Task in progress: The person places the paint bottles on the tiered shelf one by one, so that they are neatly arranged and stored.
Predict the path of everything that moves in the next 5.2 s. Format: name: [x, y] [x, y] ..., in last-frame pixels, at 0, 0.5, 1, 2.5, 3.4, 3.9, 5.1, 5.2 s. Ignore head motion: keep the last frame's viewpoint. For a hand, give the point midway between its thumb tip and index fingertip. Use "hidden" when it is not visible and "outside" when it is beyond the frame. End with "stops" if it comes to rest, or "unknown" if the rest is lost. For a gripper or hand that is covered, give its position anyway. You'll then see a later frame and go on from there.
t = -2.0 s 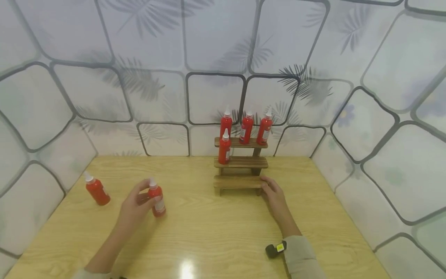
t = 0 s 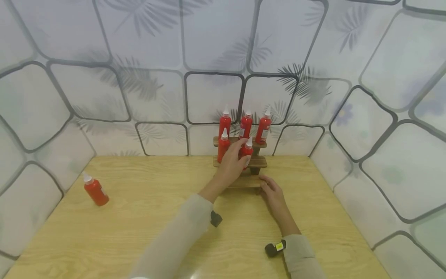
left hand: [248, 147] [248, 141] [246, 139] [225, 153] [128, 180] [88, 183] [95, 179] [98, 178]

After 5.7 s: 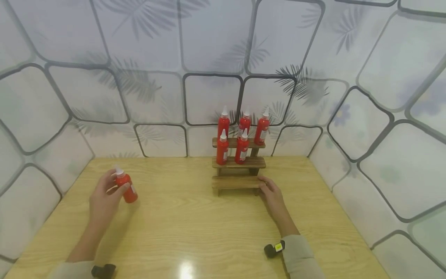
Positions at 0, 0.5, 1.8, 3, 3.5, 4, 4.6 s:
red paint bottle with white cap: [126, 187] [152, 183] [212, 178] [253, 168] [260, 160] [262, 151] [263, 147]
left hand: [123, 176] [152, 173] [216, 170] [257, 160] [263, 149] [264, 143] [264, 141]

